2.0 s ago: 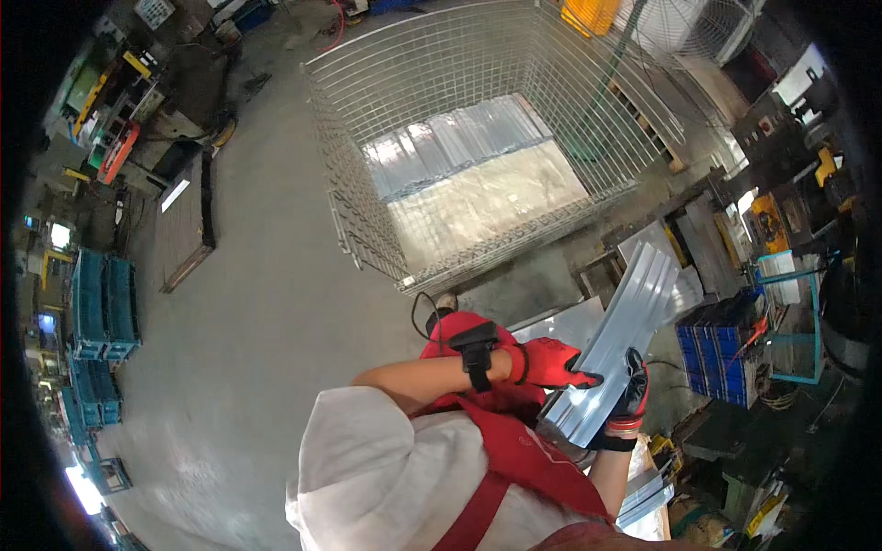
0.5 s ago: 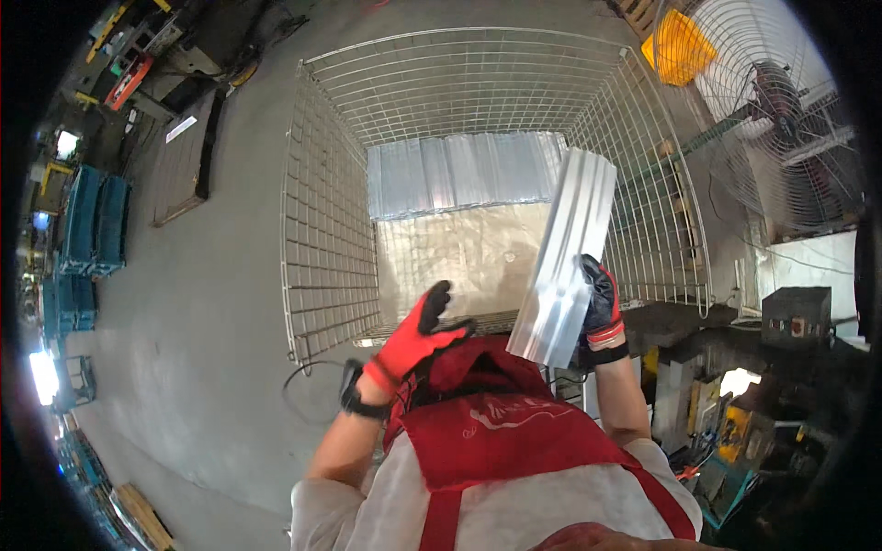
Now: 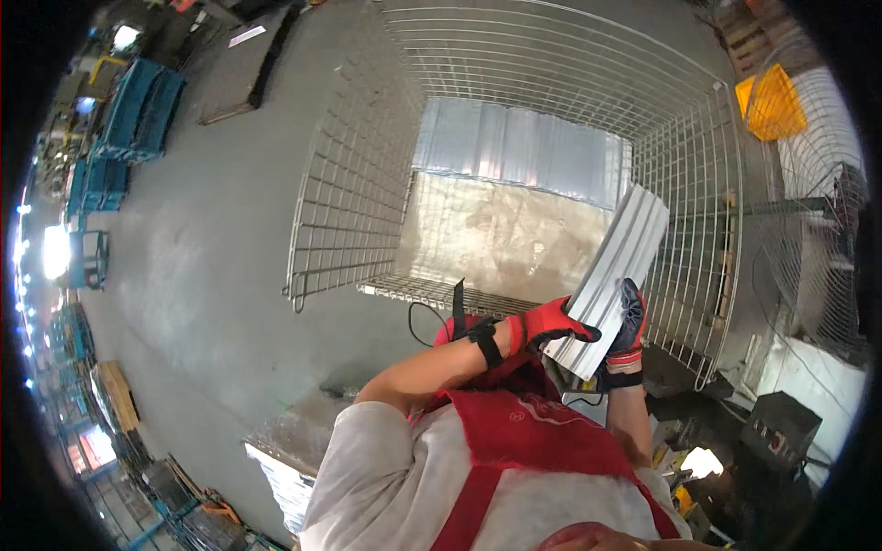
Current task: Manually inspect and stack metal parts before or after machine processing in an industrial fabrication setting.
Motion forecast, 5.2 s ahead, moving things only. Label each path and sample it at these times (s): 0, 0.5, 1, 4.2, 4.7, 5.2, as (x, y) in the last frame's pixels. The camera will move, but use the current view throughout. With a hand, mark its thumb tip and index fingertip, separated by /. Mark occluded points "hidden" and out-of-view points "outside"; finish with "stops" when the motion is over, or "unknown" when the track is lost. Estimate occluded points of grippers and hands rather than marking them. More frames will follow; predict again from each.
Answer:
stack of silver metal strips: (611, 281) (609, 245) (612, 197) (618, 171) stops
left hand: (592, 337)/(600, 315) (582, 290)/(592, 280) (600, 227)/(604, 224) (618, 233)/(615, 228) (612, 221)/(608, 220) (616, 265)/(608, 262)
right hand: (632, 290)/(621, 279) (665, 281)/(668, 264) (710, 313)/(733, 299) unknown

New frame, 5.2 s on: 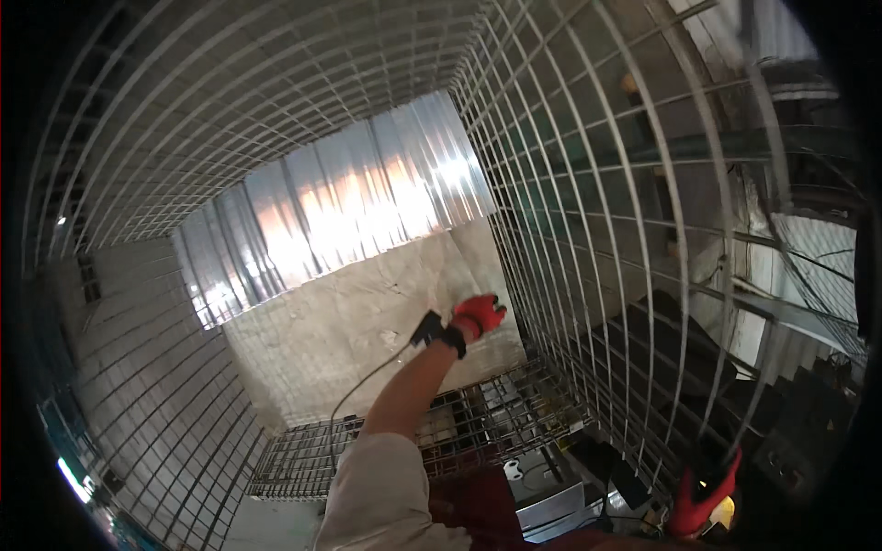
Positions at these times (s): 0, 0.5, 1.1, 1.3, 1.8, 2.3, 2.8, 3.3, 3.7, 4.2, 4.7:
stool with square metal seat: hidden hidden outside outside outside (433, 541) outside outside hidden hidden hidden
left hand: (505, 312)/(495, 304) (452, 475)/(448, 449) (367, 549)/(363, 522) (341, 546)/(338, 525) (373, 507)/(371, 496) (405, 490)/(398, 486) (403, 528)/(404, 504) (418, 530)/(416, 508) (486, 511)/(485, 490) (498, 504)/(499, 481) (495, 528)/(504, 514)
right hand: (691, 466)/(729, 437) outside/(692, 544) outside outside outside outside outside outside outside outside/(513, 548) outside

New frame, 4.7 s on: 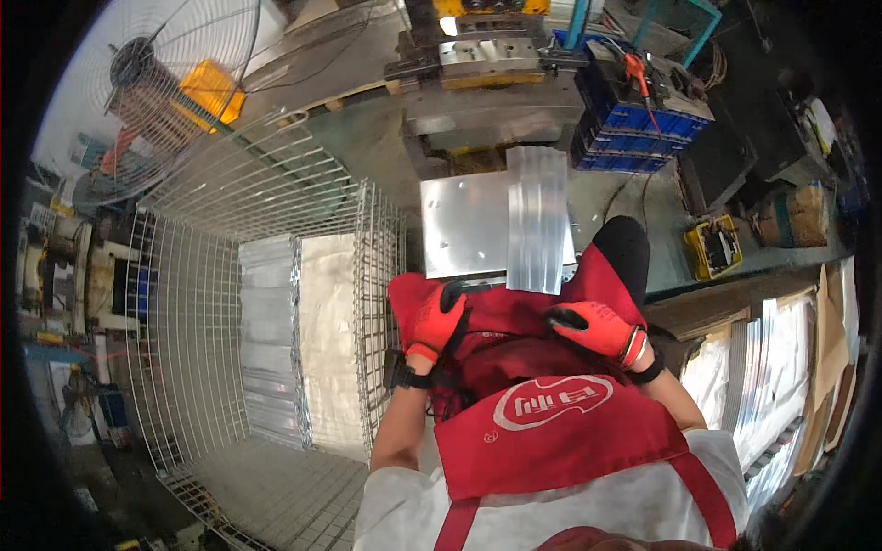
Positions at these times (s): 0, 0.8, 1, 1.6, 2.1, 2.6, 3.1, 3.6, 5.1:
flat silver metal strip: hidden (518, 218) (523, 219) (528, 148) (503, 126) stops
left hand: (462, 300)/(451, 284) (527, 280)/(503, 251) (509, 278)/(495, 257) (524, 222)/(533, 210) (504, 182)/(512, 187) (506, 178)/(508, 185) (512, 188)/(512, 179) (507, 168)/(513, 181) (511, 172)/(516, 186)
right hand: (558, 326)/(558, 319) (560, 255)/(552, 249) (566, 249)/(554, 242) (537, 174)/(520, 169) (514, 148)/(499, 141) (515, 139)/(499, 139) (517, 135)/(500, 135) (518, 134)/(501, 133) (526, 151)/(513, 152)

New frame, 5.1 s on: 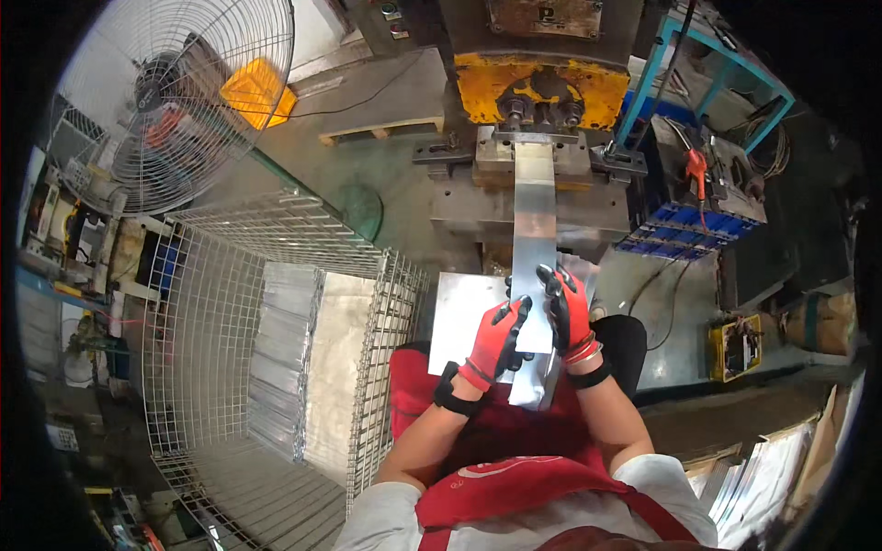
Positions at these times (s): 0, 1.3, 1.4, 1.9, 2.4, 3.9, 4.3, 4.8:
flat silver metal strip: (533, 245) (536, 246) (539, 247) (512, 370) (540, 257) (536, 238) (536, 244) (536, 253)
left hand: (528, 304)/(530, 316) (525, 312)/(532, 317) (526, 326)/(530, 335) (461, 387)/(469, 362) (533, 360)/(532, 318) (530, 299)/(544, 303) (533, 303)/(544, 298) (533, 329)/(543, 320)
right hand: (551, 281)/(539, 271) (549, 282)/(542, 281) (550, 294)/(539, 290) (565, 379)/(556, 349) (548, 257)/(540, 255) (550, 249)/(538, 245) (551, 249)/(539, 246) (548, 276)/(538, 260)

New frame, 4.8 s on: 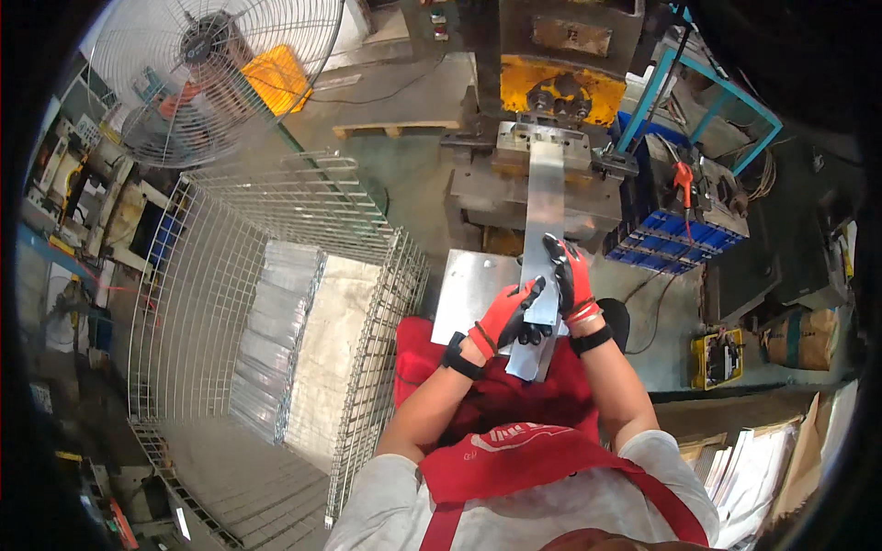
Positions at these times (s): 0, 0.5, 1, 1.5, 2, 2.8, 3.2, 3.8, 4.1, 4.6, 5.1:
flat silver metal strip: (544, 231) (484, 299) (470, 300) (476, 299) (590, 331) (571, 329) (555, 328) (468, 301) (463, 291) stops
left hand: (539, 295)/(546, 292) (464, 341)/(463, 336) (461, 332)/(440, 328) (456, 363)/(456, 362) (429, 378)/(446, 367) (437, 363)/(461, 367) (482, 382)/(488, 361) (463, 342)/(448, 342) (501, 345)/(477, 342) (532, 365)/(513, 351) (529, 355)/(520, 356)
right hand: (553, 252)/(545, 240) (544, 311)/(538, 297) (586, 318)/(577, 308) (553, 325)/(539, 318) (596, 343)/(589, 309) (574, 329)/(579, 297) (552, 330)/(543, 314) (566, 322)/(555, 309) (576, 321)/(565, 309) (578, 328)/(569, 318) (576, 321)/(574, 307)

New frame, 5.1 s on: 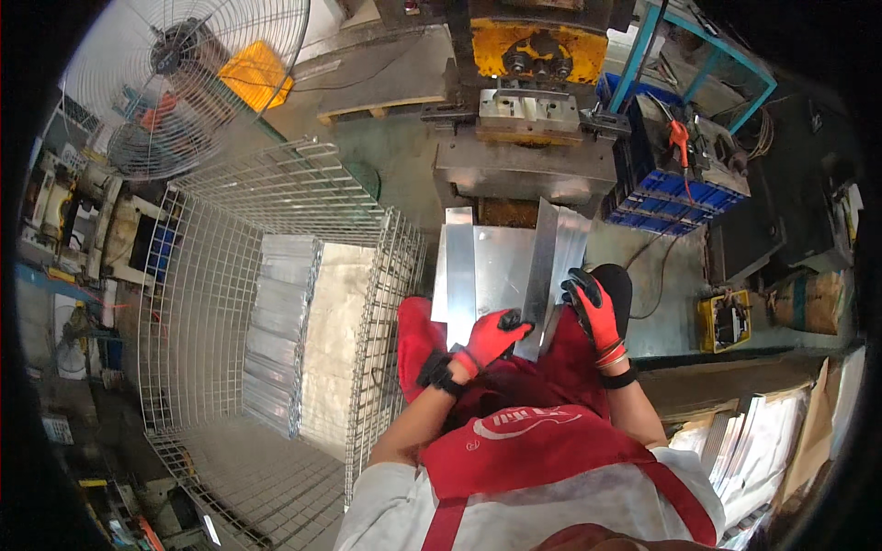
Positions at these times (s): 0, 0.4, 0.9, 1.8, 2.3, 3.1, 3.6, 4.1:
flat silver metal strip: (542, 278) (539, 235) (528, 205) (529, 191) stops
left hand: (530, 327)/(521, 328) (520, 308)/(519, 310) (508, 259)/(510, 267) (529, 239)/(539, 260) (527, 234)/(540, 250) (529, 239)/(531, 256) (544, 287)/(536, 239) (525, 272)/(532, 266)
right hand: (576, 288)/(572, 274) (555, 237)/(545, 230) (537, 196)/(536, 203) (536, 190)/(534, 206) (537, 183)/(535, 195) (538, 194)/(530, 201) (542, 239)/(535, 214) (548, 259)/(535, 227)

